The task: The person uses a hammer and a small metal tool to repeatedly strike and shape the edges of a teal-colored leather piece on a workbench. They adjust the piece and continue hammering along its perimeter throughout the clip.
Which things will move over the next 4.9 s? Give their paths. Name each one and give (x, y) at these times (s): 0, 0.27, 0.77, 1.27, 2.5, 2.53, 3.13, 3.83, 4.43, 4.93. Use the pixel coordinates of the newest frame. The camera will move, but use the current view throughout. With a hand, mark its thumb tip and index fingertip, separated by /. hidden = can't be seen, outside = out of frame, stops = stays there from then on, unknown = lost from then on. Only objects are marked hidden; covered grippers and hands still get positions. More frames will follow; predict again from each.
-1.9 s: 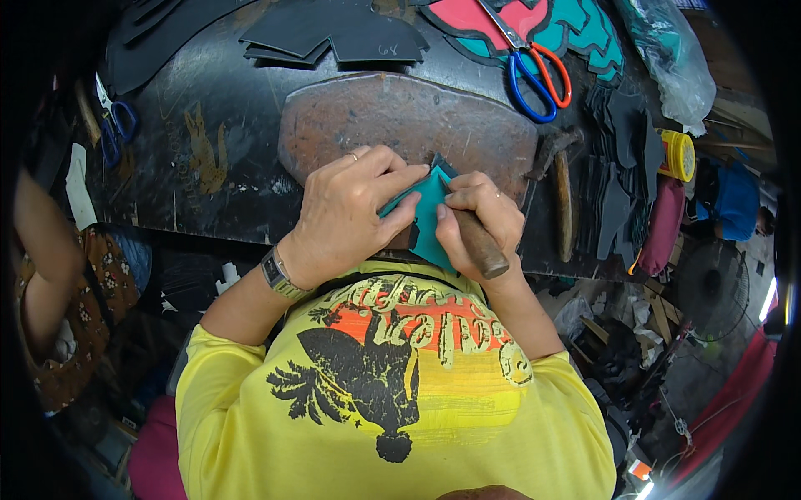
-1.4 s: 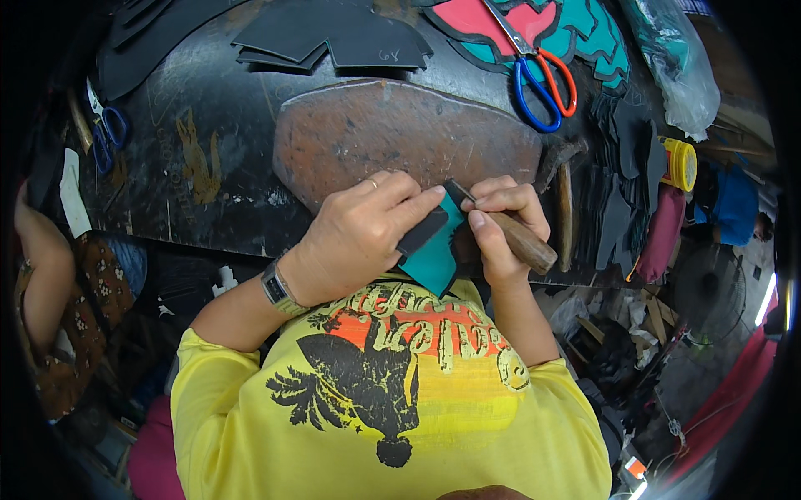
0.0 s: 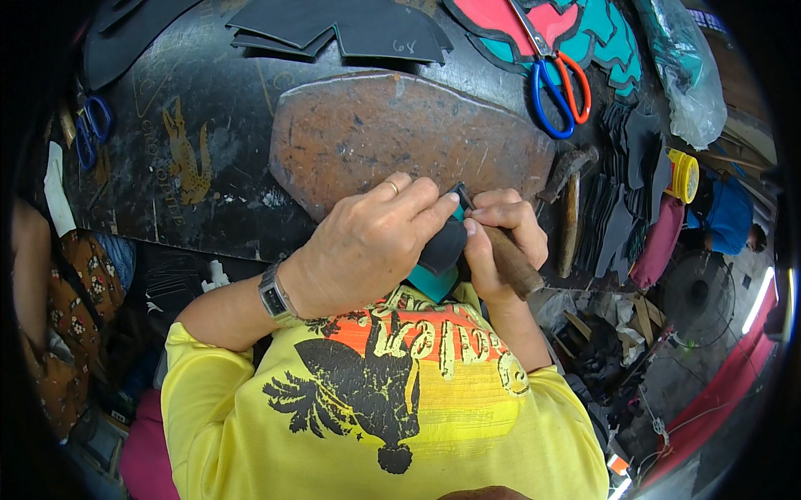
teal leather piece with black edging: (439, 250) (439, 250) (437, 250) (436, 251) (437, 256) (438, 256) (438, 249) (422, 238) (436, 253) (434, 251)
awl with wooden handle: (508, 256) (514, 251) (507, 254) (512, 253) (544, 333) (539, 339) (545, 281) (451, 259) (473, 280) (466, 281)
hammer with wooden handle: (571, 203) (571, 203) (571, 203) (571, 203) (550, 247) (549, 252) (553, 210) (561, 205) stops
left hand: (418, 233)/(445, 196) (415, 232)/(445, 197) (415, 230)/(439, 205) (415, 228)/(436, 213) (417, 234)/(423, 222) (417, 234)/(423, 221) (418, 222)/(426, 211) (396, 214)/(415, 194) (406, 245)/(414, 235) (406, 243)/(413, 234)
right hand: (461, 222)/(476, 218) (468, 225)/(481, 219) (460, 226)/(474, 220) (463, 228)/(476, 225) (509, 264)/(534, 230) (519, 269)/(546, 234) (531, 234)/(559, 211) (427, 226)/(447, 220) (443, 237)/(460, 239) (441, 240)/(456, 240)

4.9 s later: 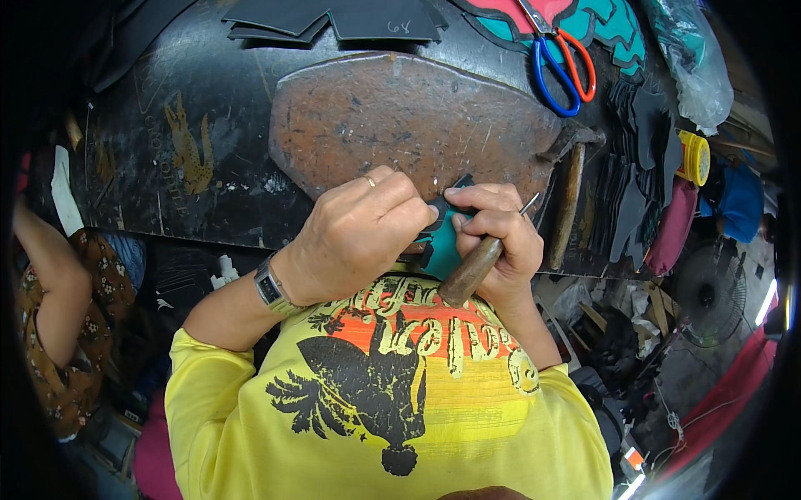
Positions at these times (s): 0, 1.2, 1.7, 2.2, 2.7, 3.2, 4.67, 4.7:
teal leather piece with black edging: (442, 235) (428, 234) (424, 233) (418, 234) (416, 232) (410, 230) stops
awl with wooden handle: (476, 265) (449, 287) (438, 295) (430, 295) hidden hidden (433, 287) (433, 288)
left hand: (412, 228)/(419, 217) (392, 229)/(409, 216) (392, 232)/(409, 213) (388, 225)/(409, 211) (391, 216)/(408, 206) (392, 213)/(402, 201) (383, 207)/(411, 195) (383, 206)/(411, 195)
right hand: (449, 224)/(463, 222) (443, 261)/(451, 245) (438, 275)/(450, 258) (433, 269)/(448, 260) (431, 267)/(443, 260) (423, 269)/(433, 260) (434, 263)/(441, 249) (434, 264)/(441, 250)

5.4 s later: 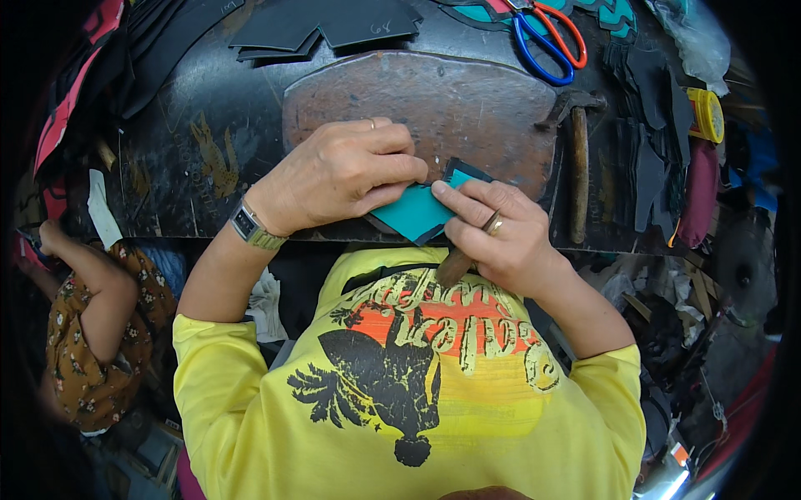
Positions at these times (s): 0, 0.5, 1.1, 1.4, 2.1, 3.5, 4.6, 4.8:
teal leather piece with black edging: (425, 207) (472, 195) (475, 192) (476, 192) (472, 189) (482, 186) (480, 181) (478, 179)
awl with wooden handle: (454, 265) (585, 183) (563, 285) (554, 296) (553, 326) (575, 184) (497, 257) (495, 258)
hammer with wooden handle: (579, 154) (579, 137) (542, 191) (540, 203) (553, 230) (581, 135) (577, 143) (577, 143)
left hand: (397, 187)/(416, 173) (418, 182)/(431, 170) (439, 173)/(444, 165) (441, 174)/(443, 165) (434, 177)/(431, 170) (429, 186)/(421, 171) (421, 189)/(424, 176) (420, 190)/(424, 178)
right hand: (456, 245)/(460, 228) (569, 166)/(594, 163) (521, 231)/(537, 186) (518, 245)/(532, 206) (511, 253)/(535, 207) (578, 157)/(593, 126) (456, 224)/(460, 215) (457, 227)/(461, 218)

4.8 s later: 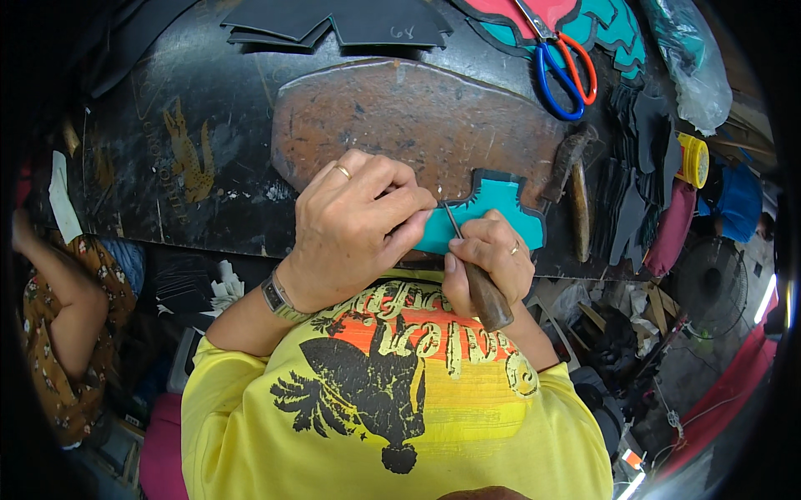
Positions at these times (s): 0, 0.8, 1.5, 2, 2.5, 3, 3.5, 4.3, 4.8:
left hand: (413, 212)/(420, 202) (416, 218)/(419, 207) (416, 217)/(419, 209) (414, 216)/(412, 208) (414, 219)/(416, 212) (415, 219)/(417, 211) (412, 228)/(411, 212) (412, 228)/(415, 215) (410, 230)/(411, 219)

